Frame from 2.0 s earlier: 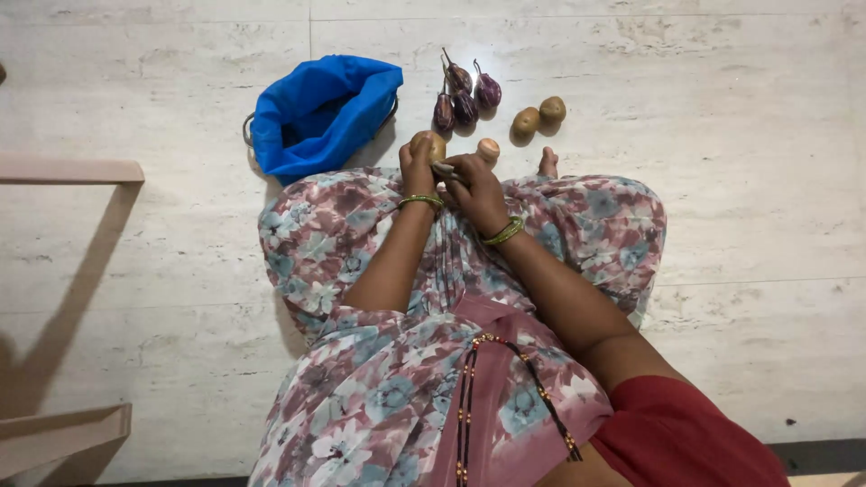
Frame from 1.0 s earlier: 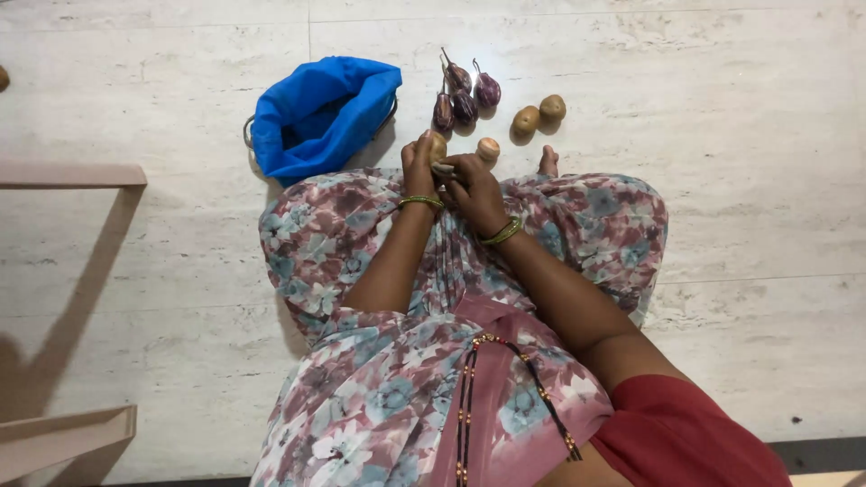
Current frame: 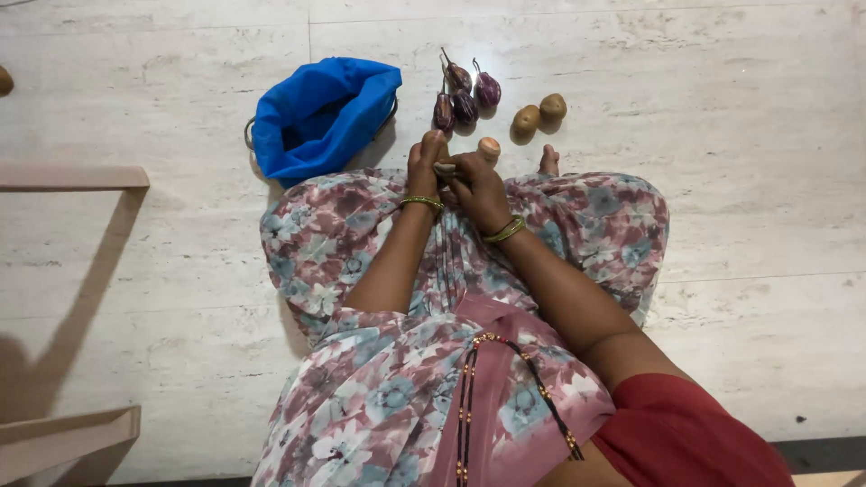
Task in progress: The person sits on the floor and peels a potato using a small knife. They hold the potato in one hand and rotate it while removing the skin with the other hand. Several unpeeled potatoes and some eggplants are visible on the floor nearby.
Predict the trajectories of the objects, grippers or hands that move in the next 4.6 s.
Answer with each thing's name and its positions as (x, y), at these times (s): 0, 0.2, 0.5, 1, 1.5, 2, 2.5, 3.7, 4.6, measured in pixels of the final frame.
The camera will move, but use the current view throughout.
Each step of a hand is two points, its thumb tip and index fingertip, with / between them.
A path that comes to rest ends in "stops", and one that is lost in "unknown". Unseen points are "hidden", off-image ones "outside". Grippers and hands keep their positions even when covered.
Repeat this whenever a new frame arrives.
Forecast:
yellow-brown potato: (438, 152) (450, 153) (457, 155) (438, 148) (447, 153) (440, 150) (440, 149) (439, 152) (445, 155)
small grey-green scraping tool: (445, 168) (461, 151) (479, 143) (449, 161) (469, 149) (458, 153) (456, 159) (458, 159) (468, 148)
left hand: (435, 131)/(439, 145) (440, 136)/(453, 145) (448, 138)/(462, 148) (434, 134)/(436, 134) (439, 137)/(446, 139) (427, 134)/(440, 135) (432, 134)/(431, 133) (422, 139)/(430, 136) (433, 138)/(443, 140)
right hand: (450, 179)/(447, 162) (463, 166)/(462, 148) (475, 151)/(475, 137) (456, 173)/(452, 154) (465, 159)/(466, 144) (461, 165)/(458, 148) (457, 170)/(458, 157) (460, 171)/(458, 153) (467, 159)/(465, 144)

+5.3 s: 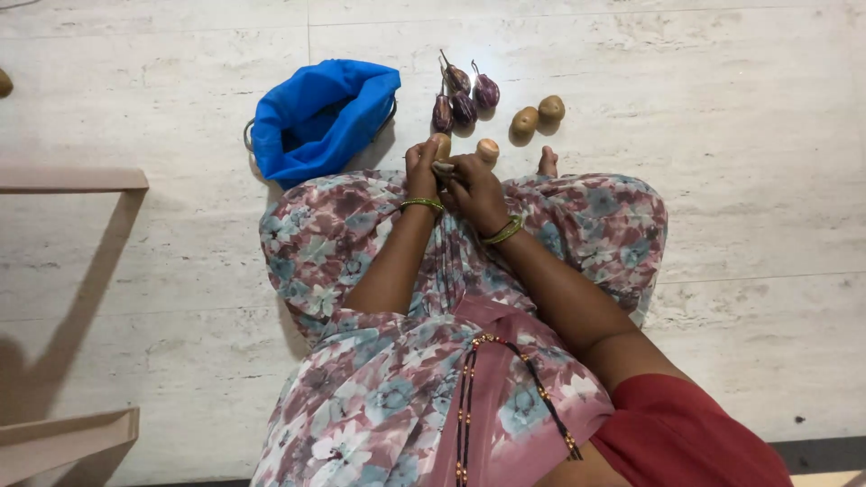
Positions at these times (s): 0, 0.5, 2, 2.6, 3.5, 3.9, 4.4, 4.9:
yellow-brown potato: (440, 149) (453, 155) (455, 155) (440, 149) (449, 160) (453, 161) (435, 152) (450, 162)
small grey-green scraping tool: (444, 168) (479, 145) (479, 144) (449, 165) (460, 154) (476, 146) (446, 169) (470, 150)
left hand: (430, 138)/(432, 142) (439, 136)/(454, 152) (446, 141)/(454, 136) (428, 139)/(437, 137) (438, 141)/(453, 144) (441, 141)/(454, 144) (432, 134)/(430, 136) (446, 143)/(449, 142)
right hand: (451, 181)/(447, 163) (474, 153)/(476, 139) (475, 151)/(475, 136) (453, 176)/(451, 158) (461, 166)/(460, 153) (472, 152)/(470, 139) (450, 183)/(450, 166) (469, 157)/(470, 144)

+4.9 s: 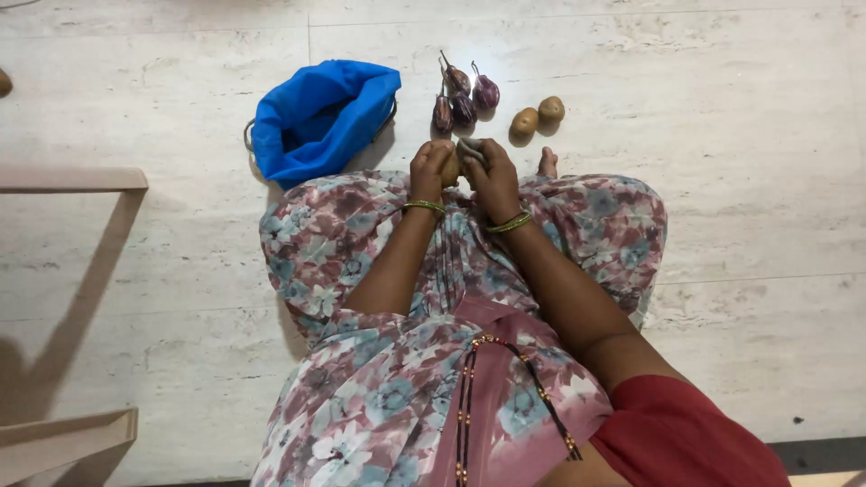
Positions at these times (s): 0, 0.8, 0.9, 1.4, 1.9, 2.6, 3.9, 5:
yellow-brown potato: (449, 162) (443, 162) (448, 162) (430, 151) (443, 157) (450, 160) (438, 153) (449, 165)
small grey-green scraping tool: (470, 150) (464, 157) (472, 153) (450, 169) (468, 157) (474, 153) (449, 164) (468, 150)
left hand: (446, 144)/(449, 142) (432, 139)/(440, 140) (438, 140)/(446, 143) (413, 137)/(419, 137) (426, 136)/(438, 138) (435, 137)/(445, 143) (422, 141)/(427, 145) (438, 142)/(449, 148)
right hand: (468, 158)/(469, 144) (462, 162)/(467, 147) (469, 158)/(474, 149) (448, 179)/(454, 169) (463, 165)/(471, 155) (468, 159)/(472, 146) (452, 177)/(454, 159) (467, 158)/(467, 144)

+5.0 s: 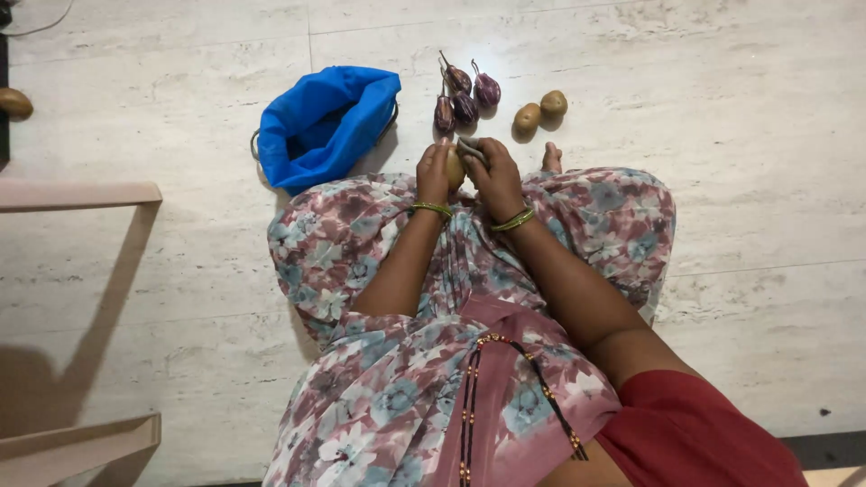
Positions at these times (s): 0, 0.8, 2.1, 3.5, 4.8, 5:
yellow-brown potato: (453, 164) (457, 164) (436, 153) (453, 155) stops
small grey-green scraping tool: (470, 149) (472, 144) (453, 165) (476, 148) (480, 141) (472, 150)
left hand: (441, 141)/(453, 147) (446, 141)/(460, 148) (424, 142)/(423, 143) (462, 148)/(452, 146) (446, 147)/(461, 147) (440, 148)/(454, 147)
right hand: (468, 157)/(468, 143) (472, 152)/(470, 136) (451, 176)/(457, 165) (474, 155)/(481, 146) (476, 149)/(477, 137) (469, 154)/(475, 148)

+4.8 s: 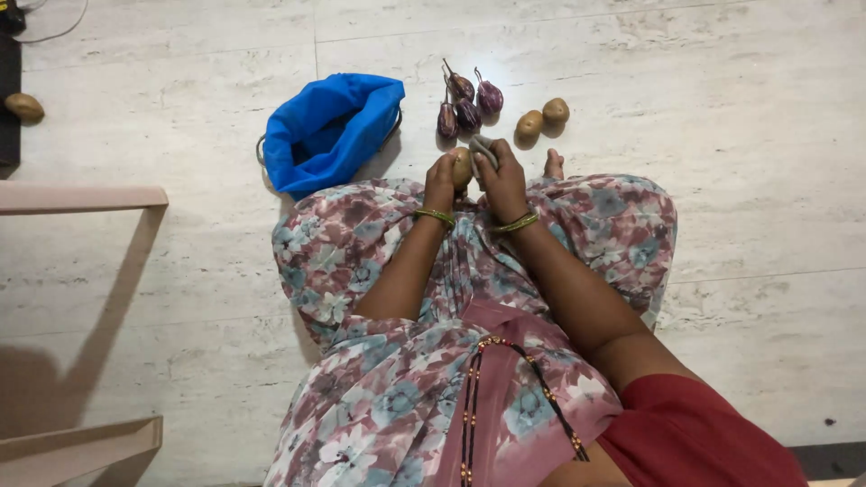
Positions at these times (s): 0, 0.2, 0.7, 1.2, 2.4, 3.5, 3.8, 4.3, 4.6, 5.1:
yellow-brown potato: (460, 166) (455, 167) (452, 169) (441, 160) (458, 169) (429, 161) (456, 170) (438, 162) (456, 170) (446, 165)
small grey-green scraping tool: (482, 149) (474, 157) (468, 157) (458, 168) (479, 153) (455, 173) (477, 156) (457, 170) (477, 156) (466, 165)
left hand: (448, 154)/(463, 154) (442, 155)/(456, 155) (448, 147)/(456, 151) (440, 146)/(440, 145) (453, 152)/(461, 154) (440, 153)/(427, 147) (450, 150)/(453, 152) (432, 150)/(431, 149) (448, 151)/(453, 154) (443, 150)/(438, 148)
right hand: (478, 157)/(478, 145) (471, 162)/(476, 155) (466, 163)/(474, 154) (458, 176)/(466, 170) (476, 161)/(479, 155) (454, 182)/(462, 174) (474, 162)/(478, 154) (456, 180)/(463, 170) (471, 162)/(473, 152) (463, 173)/(469, 160)

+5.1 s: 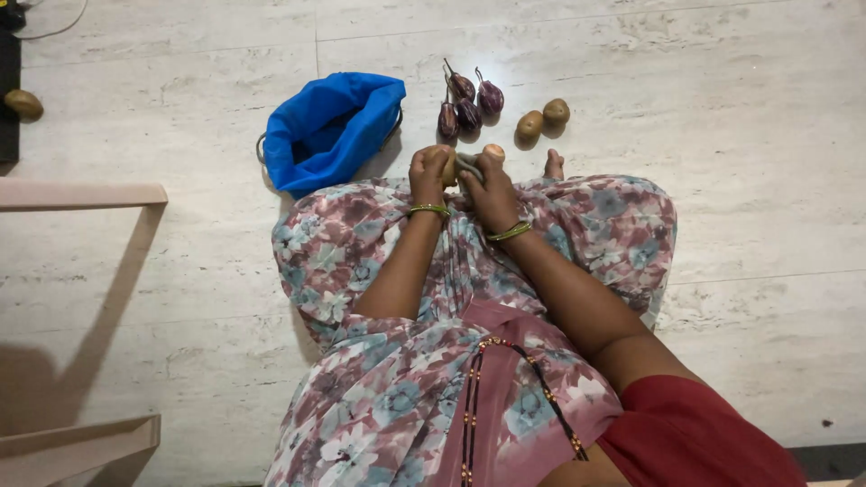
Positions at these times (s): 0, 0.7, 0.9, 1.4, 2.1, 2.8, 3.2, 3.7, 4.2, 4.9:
small grey-green scraping tool: (467, 165) (457, 173) (481, 154) (456, 173) (458, 170) (476, 156) (459, 168) (463, 166) (479, 155) (481, 153)
left hand: (444, 150)/(439, 147) (431, 147)/(426, 149) (452, 149)/(455, 151) (426, 144)/(424, 148) (439, 145)/(441, 149) (451, 151)/(460, 155) (442, 147)/(448, 152) (438, 145)/(445, 148) (458, 151)/(464, 153) (458, 149)/(462, 151)
right hand: (464, 173)/(470, 160) (456, 180)/(463, 171) (477, 162)/(478, 155) (454, 183)/(464, 177) (457, 181)/(467, 174) (473, 163)/(478, 155) (459, 177)/(466, 170) (462, 175)/(467, 164) (476, 164)/(477, 152) (479, 158)/(477, 148)

